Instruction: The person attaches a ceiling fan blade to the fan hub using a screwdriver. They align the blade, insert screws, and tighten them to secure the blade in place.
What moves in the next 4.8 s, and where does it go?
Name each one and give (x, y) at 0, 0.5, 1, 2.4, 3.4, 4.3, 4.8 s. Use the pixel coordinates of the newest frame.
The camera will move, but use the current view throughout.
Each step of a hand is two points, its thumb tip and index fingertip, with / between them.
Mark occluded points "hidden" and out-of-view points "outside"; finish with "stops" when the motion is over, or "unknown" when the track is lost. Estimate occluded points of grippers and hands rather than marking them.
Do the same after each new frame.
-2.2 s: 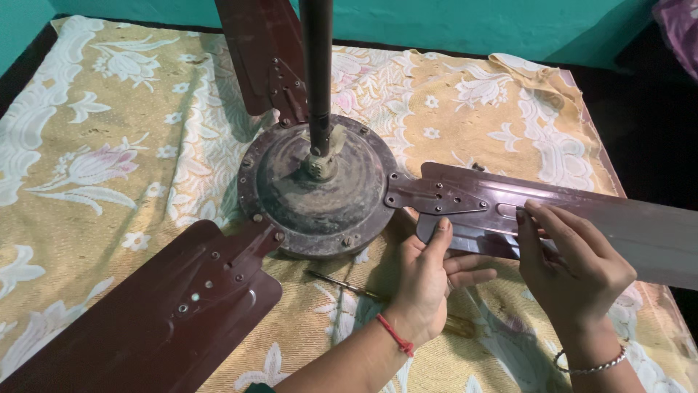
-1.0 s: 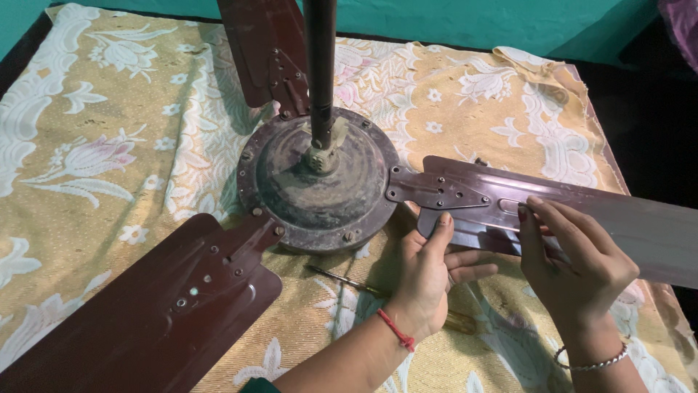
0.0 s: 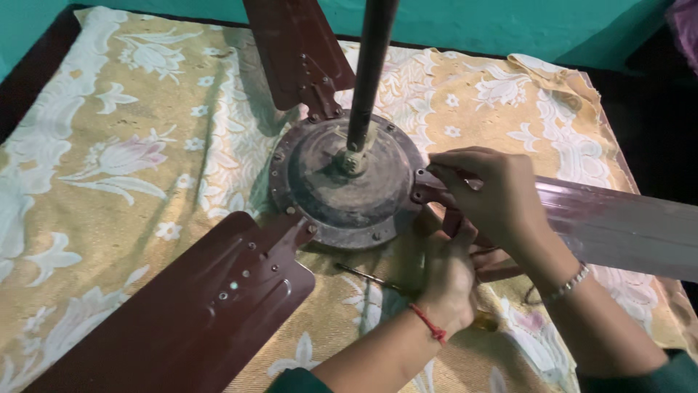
maroon fan blade: (605, 227) (599, 225) (593, 224) (596, 258) (610, 269) (611, 259) (612, 259)
yellow-handled screwdriver: (408, 291) (408, 291) (408, 291) (408, 291) (407, 232) (464, 95) (465, 88)
left hand: (471, 216)/(488, 219) (469, 220)/(484, 225) (469, 216)/(480, 220) (472, 239)/(489, 238) (397, 256)/(392, 234) (478, 108)/(466, 72) (475, 98)/(473, 52)
right hand: (444, 175)/(437, 156) (432, 173)/(427, 159) (429, 173)/(423, 162) (430, 173)/(422, 167) (437, 189)/(425, 166) (431, 180)/(452, 118) (432, 180)/(444, 124)

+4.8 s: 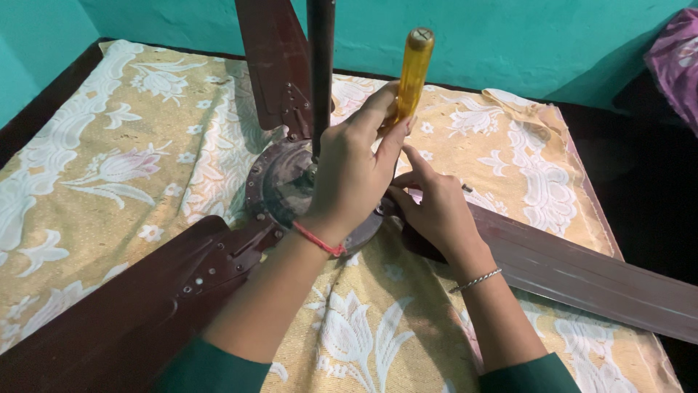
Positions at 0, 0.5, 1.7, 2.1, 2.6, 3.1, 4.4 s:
maroon fan blade: (549, 266) (549, 266) (559, 274) (563, 278) (555, 280) stops
yellow-handled screwdriver: (405, 111) (406, 105) (412, 103) (410, 102) (417, 103) (415, 102) (425, 93)
left hand: (406, 119)/(401, 82) (407, 112)/(404, 72) (441, 104)/(424, 17) (438, 104)/(433, 12) (442, 111)/(448, 20) (443, 110)/(446, 16) (453, 89)/(463, 17)
right hand: (393, 193)/(403, 143) (395, 193)/(401, 146) (393, 195)/(394, 151) (392, 197)/(391, 169) (389, 197)/(388, 187) (400, 201)/(399, 187) (390, 198)/(389, 189)

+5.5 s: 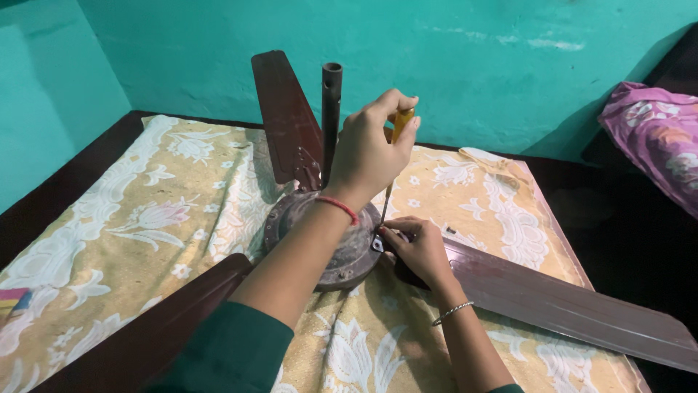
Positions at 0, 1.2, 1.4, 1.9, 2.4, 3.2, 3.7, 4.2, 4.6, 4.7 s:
maroon fan blade: (531, 295) (532, 296) (531, 299) (535, 298) (562, 277) (556, 276) stops
left hand: (419, 115)/(413, 103) (426, 135)/(414, 111) (428, 137)/(417, 111) (427, 136)/(413, 112) (426, 136)/(412, 109) (424, 126)/(407, 101) (422, 118)/(415, 99) (416, 120)/(409, 100) (424, 127)/(413, 101) (421, 123)/(415, 97)
right hand: (384, 232)/(384, 225) (436, 262)/(439, 260) (456, 291)/(454, 304) (486, 285)/(478, 285) (495, 270)/(503, 265) (498, 274)/(497, 268) stops

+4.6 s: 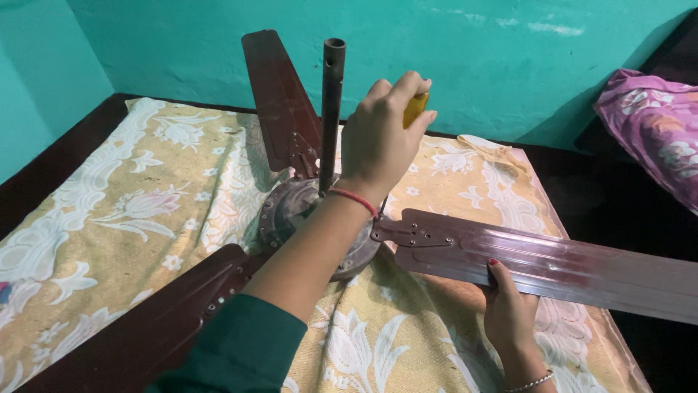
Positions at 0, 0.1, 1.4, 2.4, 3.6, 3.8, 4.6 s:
left hand: (433, 114)/(423, 86) (431, 109)/(426, 81) (435, 111)/(424, 89) (433, 103)/(428, 91) (430, 103)/(430, 82) (435, 114)/(434, 96) (436, 113)/(429, 90)

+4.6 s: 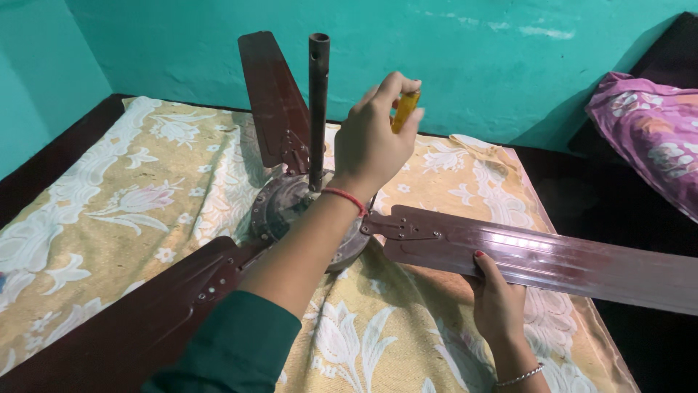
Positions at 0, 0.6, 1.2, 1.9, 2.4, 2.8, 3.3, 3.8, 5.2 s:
left hand: (421, 110)/(414, 87) (420, 106)/(408, 92) (421, 108)/(414, 94) (425, 107)/(422, 93) (418, 105)/(403, 101) (431, 108)/(414, 98) (422, 98)/(418, 91) (429, 110)/(427, 98) (416, 109)/(422, 83)

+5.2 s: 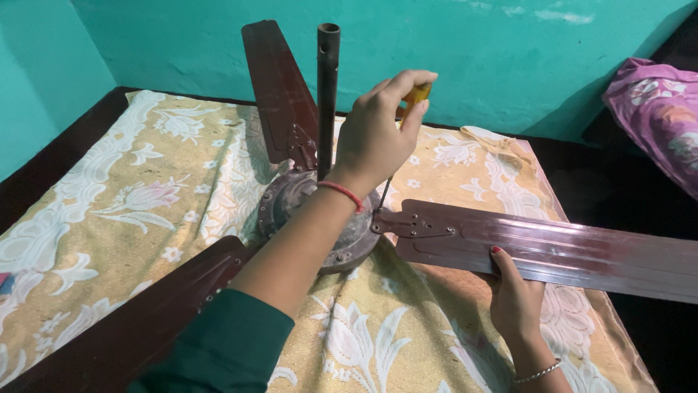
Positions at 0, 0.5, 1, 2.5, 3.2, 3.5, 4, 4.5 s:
yellow-handled screwdriver: (409, 112) (399, 110) (404, 115) (398, 113) (403, 117) (404, 118) (394, 114) (403, 115)
left hand: (429, 98)/(436, 70) (414, 98)/(420, 63) (428, 100)/(425, 67) (417, 101)/(425, 71) (425, 104)/(424, 75) (424, 108)/(422, 65) (414, 98)/(414, 61) (422, 104)/(426, 72)

